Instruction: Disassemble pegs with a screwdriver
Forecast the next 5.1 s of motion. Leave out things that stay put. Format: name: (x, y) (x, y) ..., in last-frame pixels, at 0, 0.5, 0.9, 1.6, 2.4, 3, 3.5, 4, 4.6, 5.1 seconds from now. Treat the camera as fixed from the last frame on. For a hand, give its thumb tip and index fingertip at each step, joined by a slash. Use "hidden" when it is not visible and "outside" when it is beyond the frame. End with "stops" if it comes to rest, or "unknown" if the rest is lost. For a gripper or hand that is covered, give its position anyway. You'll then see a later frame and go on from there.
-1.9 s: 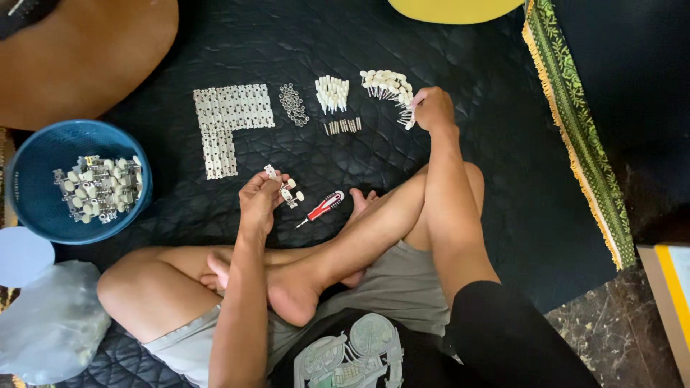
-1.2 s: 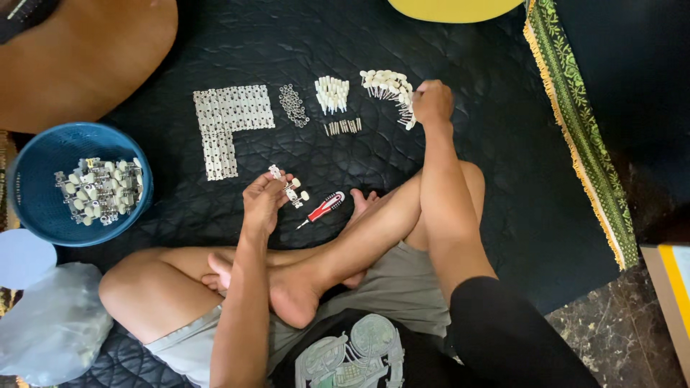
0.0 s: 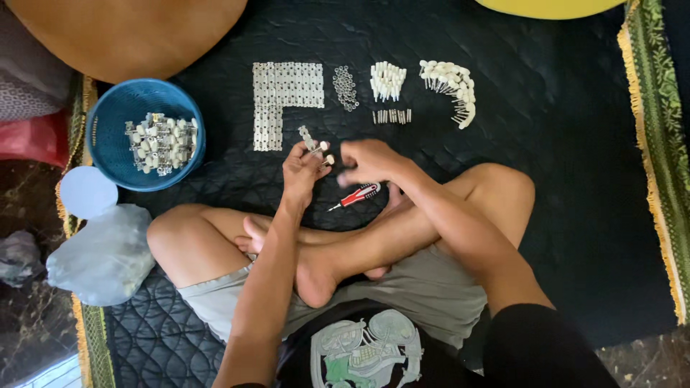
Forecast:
stars-and-stripes screwdriver: (357, 196) (347, 170) (336, 151) (335, 150) stops
right hand: (341, 181)/(348, 165) (357, 177)/(352, 171) (336, 158)/(332, 147) (335, 157)/(331, 145) (334, 147)/(346, 148) (329, 159)/(330, 139) (337, 151)/(337, 146) (337, 159)/(329, 143) (333, 159)/(332, 149) (333, 157)/(325, 142)

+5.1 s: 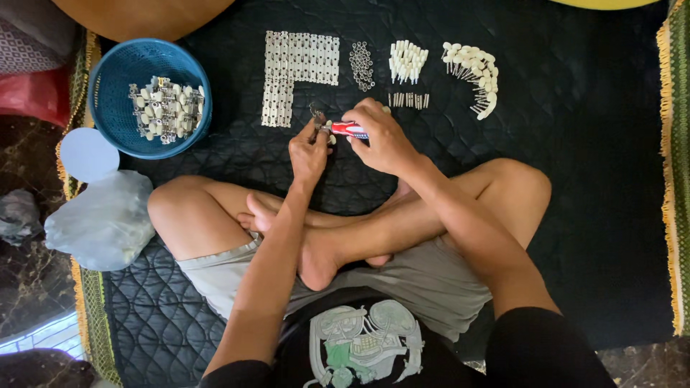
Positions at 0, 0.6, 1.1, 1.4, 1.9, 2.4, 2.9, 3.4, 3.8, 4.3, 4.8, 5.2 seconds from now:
stars-and-stripes screwdriver: (346, 128) (345, 129) (345, 127) (346, 130) (347, 128) (345, 126) (346, 127) (346, 130) (348, 128) (349, 127) (374, 132) (365, 157)
right hand: (348, 137)/(342, 120) (349, 133)/(347, 124) (350, 136)/(343, 119) (350, 136)/(346, 124) (352, 136)/(345, 119) (353, 132)/(343, 125) (352, 134)/(343, 120) (352, 138)/(344, 126) (354, 133)/(347, 128) (354, 132)/(347, 125) (387, 132)/(385, 127) (364, 144)/(366, 144)

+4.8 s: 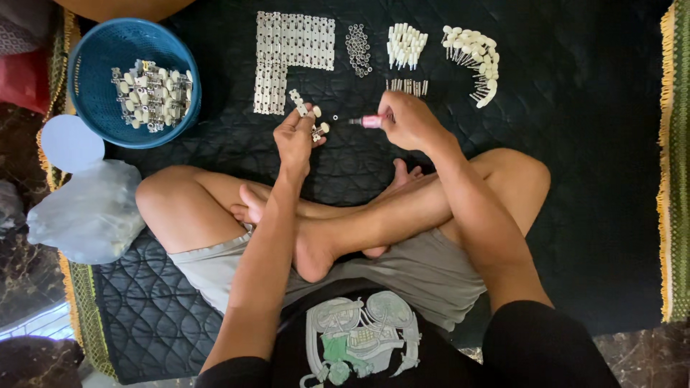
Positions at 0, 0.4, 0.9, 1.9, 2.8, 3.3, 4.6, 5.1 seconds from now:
metal tuner plate with cream pegs: (307, 116) (316, 117) (325, 121) (277, 113) (289, 110) (290, 109) (270, 112) (276, 111)
stars-and-stripes screwdriver: (371, 121) (360, 146) (366, 143) stops
left hand: (310, 115)/(309, 106) (319, 119)/(318, 110) (331, 128)/(329, 112) (283, 110)/(279, 97) (283, 97)/(295, 100) (281, 99)/(297, 99) (269, 102)/(274, 103) (276, 99)/(283, 109)
right hand: (385, 121)/(382, 115) (360, 133)/(362, 132) (341, 116)/(336, 106) (343, 110)/(344, 113) (351, 104)/(347, 106) (349, 105)/(343, 107) (373, 90)/(365, 93) (352, 105)/(346, 108)

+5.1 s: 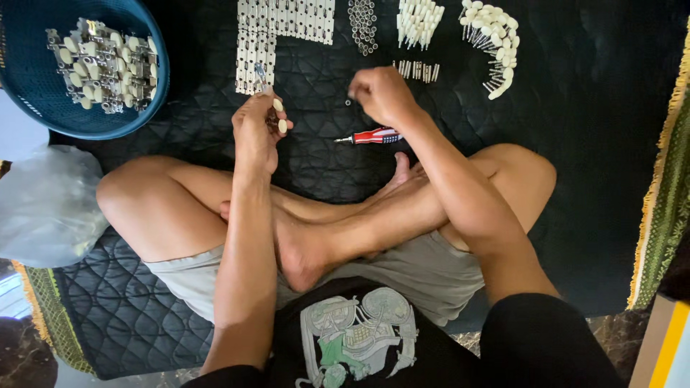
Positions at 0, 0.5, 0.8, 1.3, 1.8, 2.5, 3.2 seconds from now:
metal tuner plate with cream pegs: (270, 105) (279, 104) (277, 103) (278, 104) (278, 104) (315, 115) (327, 116)
small metal washer: (347, 102) (347, 102) (347, 102) (347, 103) (350, 100) (368, 60) hidden
left hand: (269, 90)/(278, 102) (280, 92)/(287, 103) (278, 91)/(285, 101) (277, 91)/(289, 103) (277, 90)/(289, 102) (310, 104)/(323, 112) (324, 109)/(338, 111)
right hand: (355, 92)/(348, 96) (357, 78)/(354, 82) (353, 100)/(350, 104) (350, 100)/(346, 102) (352, 97)/(350, 100) (371, 55)/(374, 61) (337, 110)/(329, 111)

